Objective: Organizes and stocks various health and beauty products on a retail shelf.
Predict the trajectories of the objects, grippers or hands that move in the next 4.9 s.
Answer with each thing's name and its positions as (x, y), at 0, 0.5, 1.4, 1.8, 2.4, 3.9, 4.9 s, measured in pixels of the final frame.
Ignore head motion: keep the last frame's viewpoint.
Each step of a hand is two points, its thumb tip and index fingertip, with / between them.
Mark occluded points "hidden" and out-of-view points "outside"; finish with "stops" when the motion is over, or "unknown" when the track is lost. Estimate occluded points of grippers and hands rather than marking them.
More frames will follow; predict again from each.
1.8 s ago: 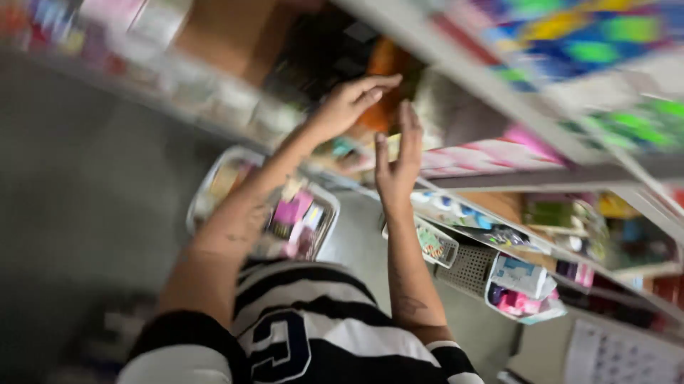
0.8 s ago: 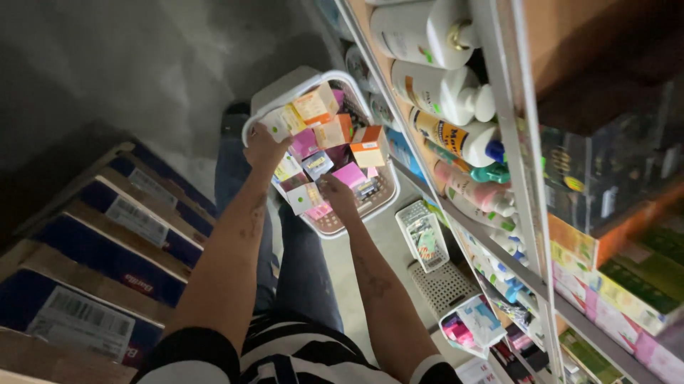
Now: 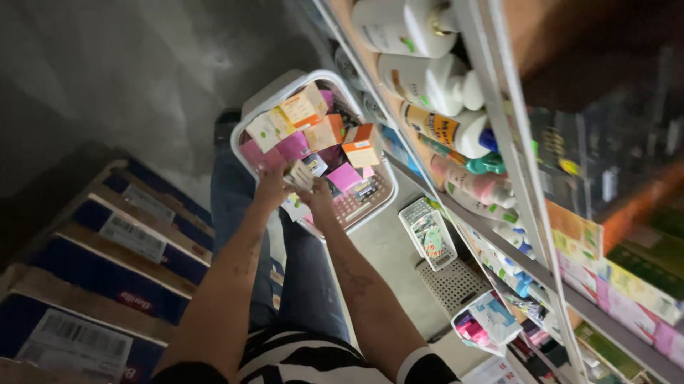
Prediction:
white and yellow Garnier box: (300, 176) (349, 211) outside outside outside (632, 213) hidden
white and yellow Garnier box: (269, 128) (269, 128) (269, 128) (269, 128) (269, 128) (269, 128) (260, 152)
left hand: (294, 191)/(284, 164) (325, 222)/(328, 183) (675, 192)/outside outside outside (628, 172)/(656, 116) (269, 152)/(240, 148)
right hand: (299, 191)/(307, 177) (339, 215)/(356, 182) (647, 246)/outside (635, 242)/outside (619, 222)/outside (607, 231)/(683, 227) (278, 191)/(280, 168)

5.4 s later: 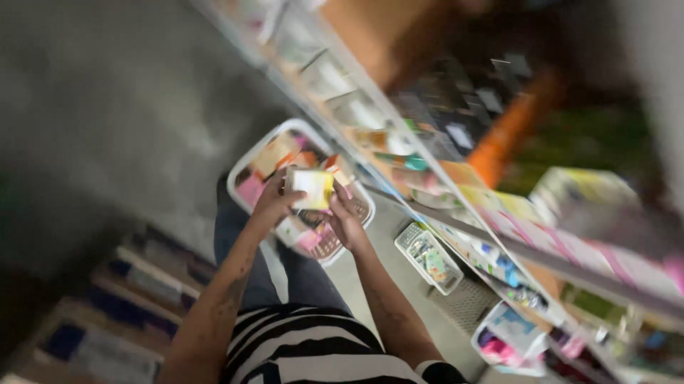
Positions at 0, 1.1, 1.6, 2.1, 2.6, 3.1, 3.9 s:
white and yellow Garnier box: (311, 189) (567, 175) (557, 172) (548, 168) (538, 180) stops
white and yellow Garnier box: (301, 247) (301, 247) (301, 247) (301, 247) (307, 245) (313, 244) (338, 229)
left hand: (303, 194)/(297, 171) (536, 193)/(558, 144) (527, 186)/(539, 162) (522, 181)/(534, 161) (509, 176)/(534, 157) (304, 227)/(303, 225) (329, 234)/(327, 209)
right hand: (333, 195)/(329, 177) (530, 220)/(552, 212) (519, 224)/(555, 212) (515, 221)/(554, 210) (491, 213)/(525, 196) (331, 250)/(334, 242) (358, 217)/(337, 215)

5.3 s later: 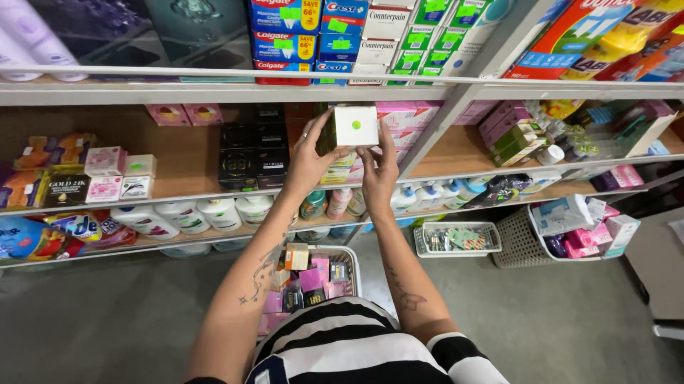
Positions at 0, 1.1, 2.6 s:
left hand: (349, 150)/(330, 109) (342, 144)/(329, 124) (334, 136)/(328, 132)
right hand: (361, 149)/(383, 122) (367, 146)/(367, 148) (369, 136)/(366, 144)

